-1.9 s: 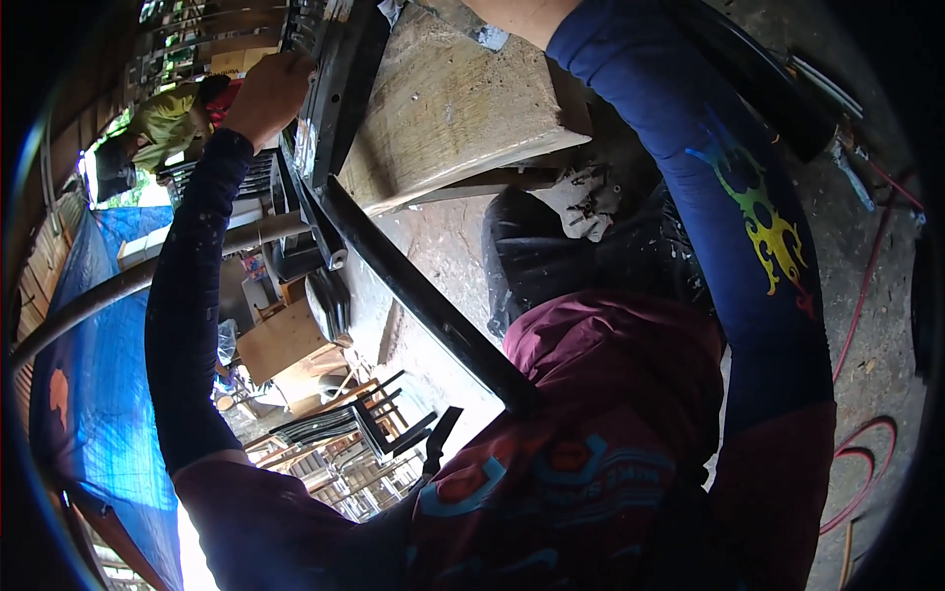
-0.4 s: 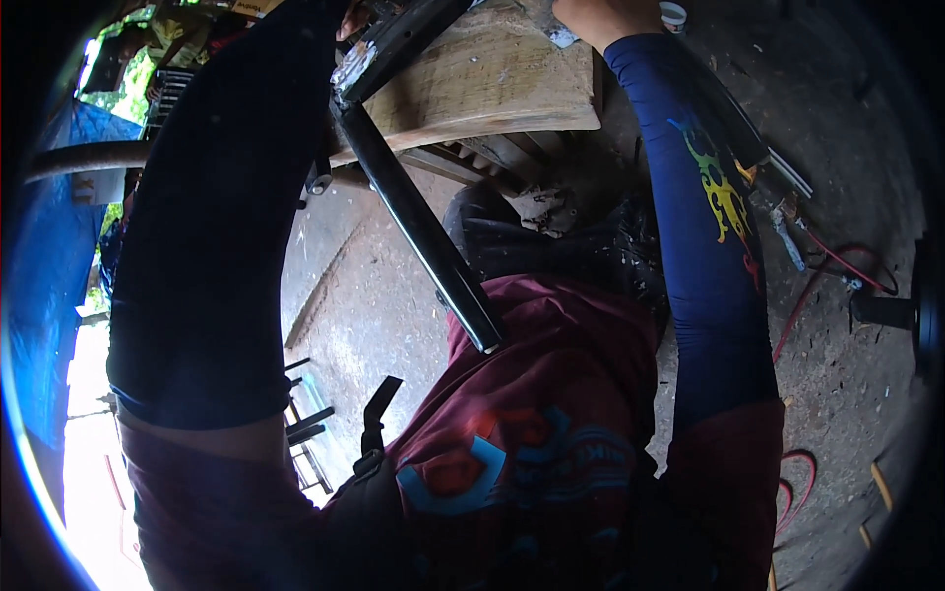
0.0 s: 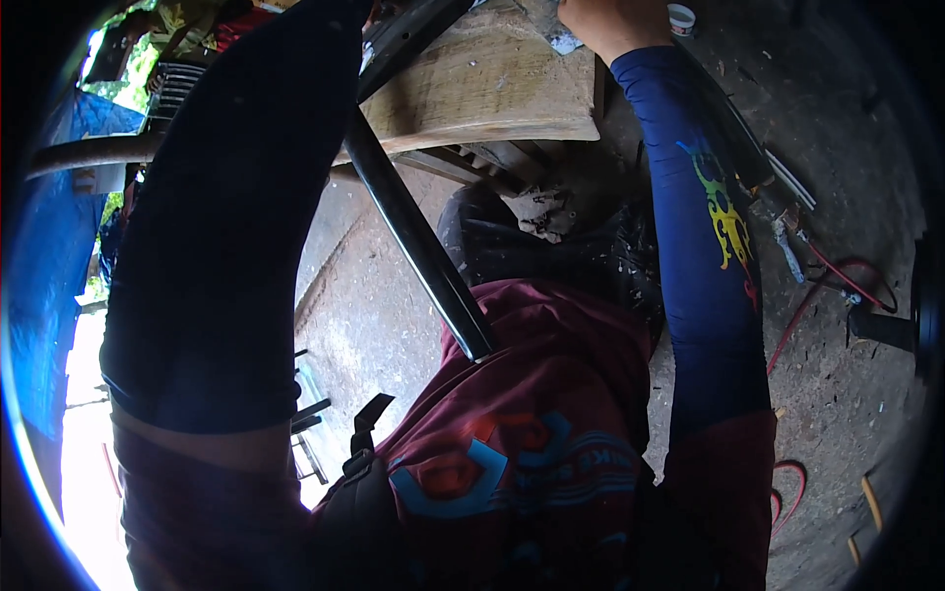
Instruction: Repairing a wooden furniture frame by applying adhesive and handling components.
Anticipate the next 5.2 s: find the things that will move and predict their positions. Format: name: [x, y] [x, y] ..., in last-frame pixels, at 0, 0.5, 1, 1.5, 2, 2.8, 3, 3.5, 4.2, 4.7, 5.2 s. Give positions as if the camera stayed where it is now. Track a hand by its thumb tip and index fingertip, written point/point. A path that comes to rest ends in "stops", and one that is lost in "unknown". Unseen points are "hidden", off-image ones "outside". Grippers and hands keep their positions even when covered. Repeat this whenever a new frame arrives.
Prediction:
small metal hex key: hidden hidden hidden [396, 64] [393, 64] [146, 169] [139, 193] [135, 210] [134, 215] [141, 215] [138, 233]
left hand: outside outside outside [353, 68]/[381, 60] [360, 86]/[378, 70] [145, 161]/[151, 154] [149, 201]/[154, 204] [139, 225]/[138, 221] [139, 228]/[140, 222] [146, 229]/[146, 225] [140, 258]/[138, 253]
right hand: outside outside outside [412, 54]/[420, 40] [411, 58]/[418, 44] [443, 75]/[449, 72] [441, 76]/[451, 74] [451, 67]/[462, 70] [455, 65]/[465, 67] [457, 66]/[466, 69] [450, 70]/[461, 71]

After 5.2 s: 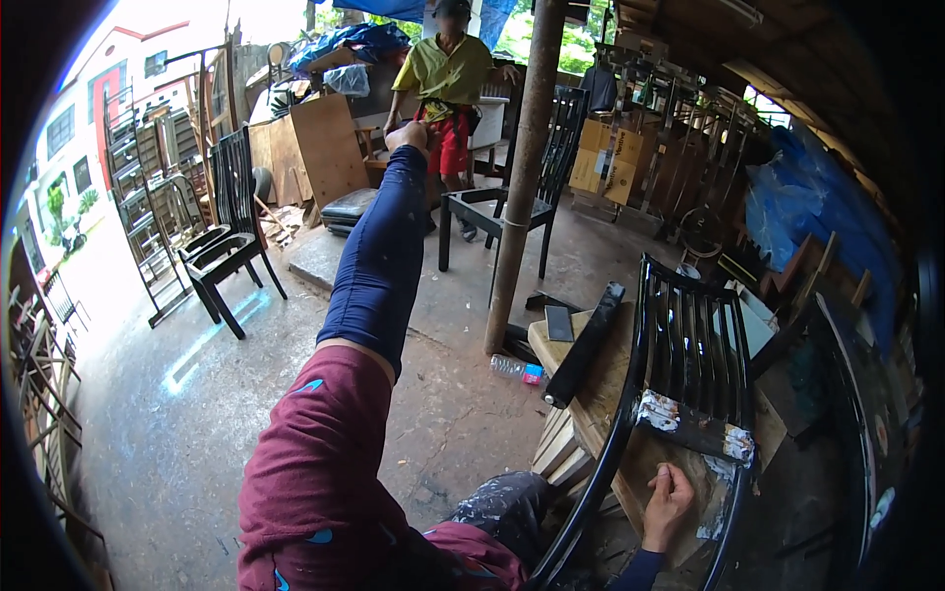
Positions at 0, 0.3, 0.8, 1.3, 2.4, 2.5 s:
small metal hex key: [442, 118] [431, 117] [411, 116] [393, 129] hidden hidden
left hand: [415, 123]/[421, 120] [409, 119]/[412, 117] [396, 123]/[400, 120] [381, 132]/[385, 130] [430, 194]/[445, 183] [434, 208]/[451, 197]
right hand: [665, 467]/[661, 467] [665, 466]/[660, 465] [664, 467]/[660, 465] [661, 470]/[659, 468] [788, 534]/[794, 497] unknown

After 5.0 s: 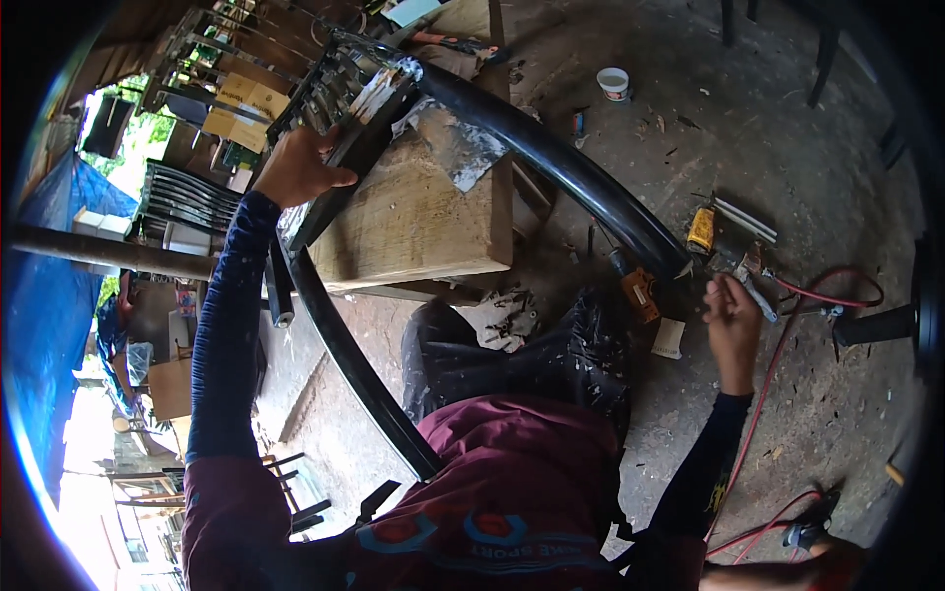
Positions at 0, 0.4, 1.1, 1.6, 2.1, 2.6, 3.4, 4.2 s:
black wooden chair back frame: [359, 148] [357, 144] [351, 150] [408, 121] [393, 147] [401, 147] [400, 140] [385, 130]
left hand: [347, 176]/[333, 130] [351, 173]/[338, 129] [333, 167]/[321, 129] [385, 152]/[373, 116] [362, 185]/[354, 141] [366, 192]/[354, 141] [373, 185]/[364, 146] [372, 162]/[366, 135]
right hand: [715, 284]/[720, 275] [649, 245]/[651, 207] [696, 350]/[701, 346] [737, 237]/[748, 224] unknown

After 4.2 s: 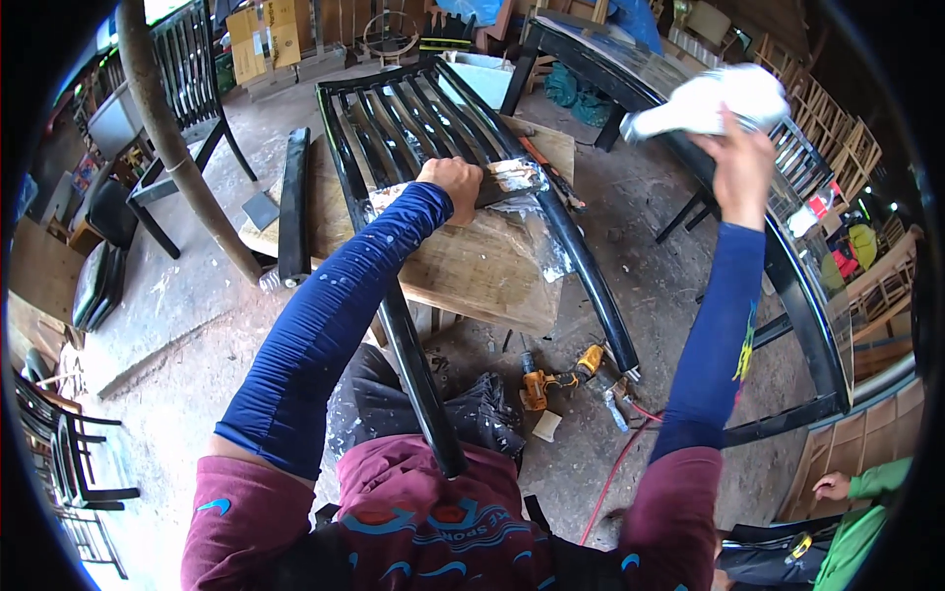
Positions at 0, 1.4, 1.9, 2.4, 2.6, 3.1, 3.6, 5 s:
black wooden chair back frame: [461, 186] [436, 199] [449, 166] [430, 181] [423, 202] [416, 205] [438, 200] [435, 199]
white glue bottle: [716, 103] [698, 267] [651, 191] [596, 124] [575, 102] [557, 104] [571, 116] [566, 119]
left hand: [459, 208]/[460, 183] [428, 227]/[443, 186] [473, 195]/[473, 185] [445, 229]/[448, 207] [433, 231]/[433, 196] [423, 228]/[435, 196] [435, 221]/[438, 193] [431, 227]/[434, 196]
right hand: [707, 113]/[701, 107] [726, 277]/[709, 252] unknown

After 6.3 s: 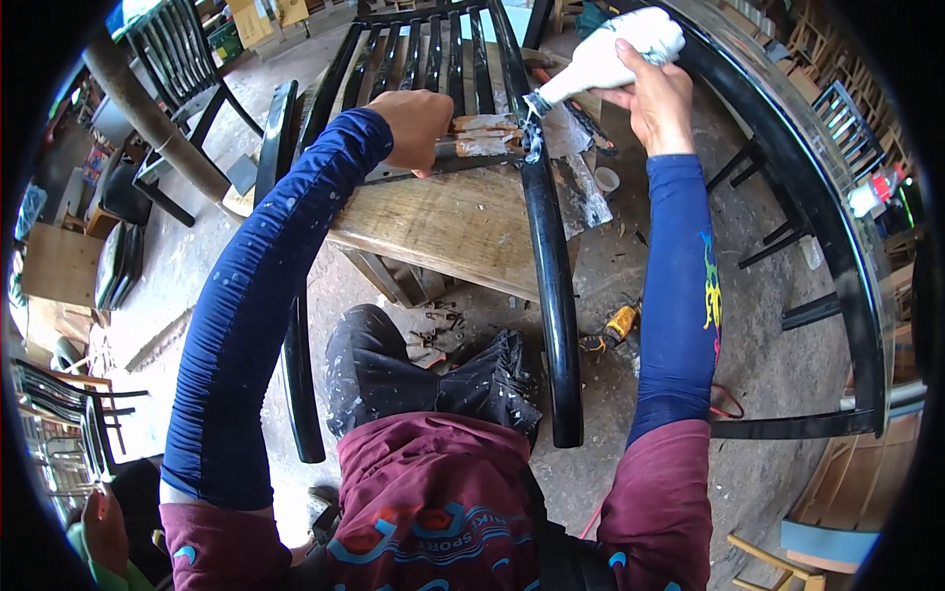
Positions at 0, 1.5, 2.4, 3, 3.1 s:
white glue bottle: [613, 56] [594, 45] [594, 49] [584, 50] [584, 48]
right hand: [618, 42]/[618, 42] [587, 37]/[595, 30] [588, 43]/[598, 37] [583, 49]/[587, 44] [581, 51]/[586, 45]

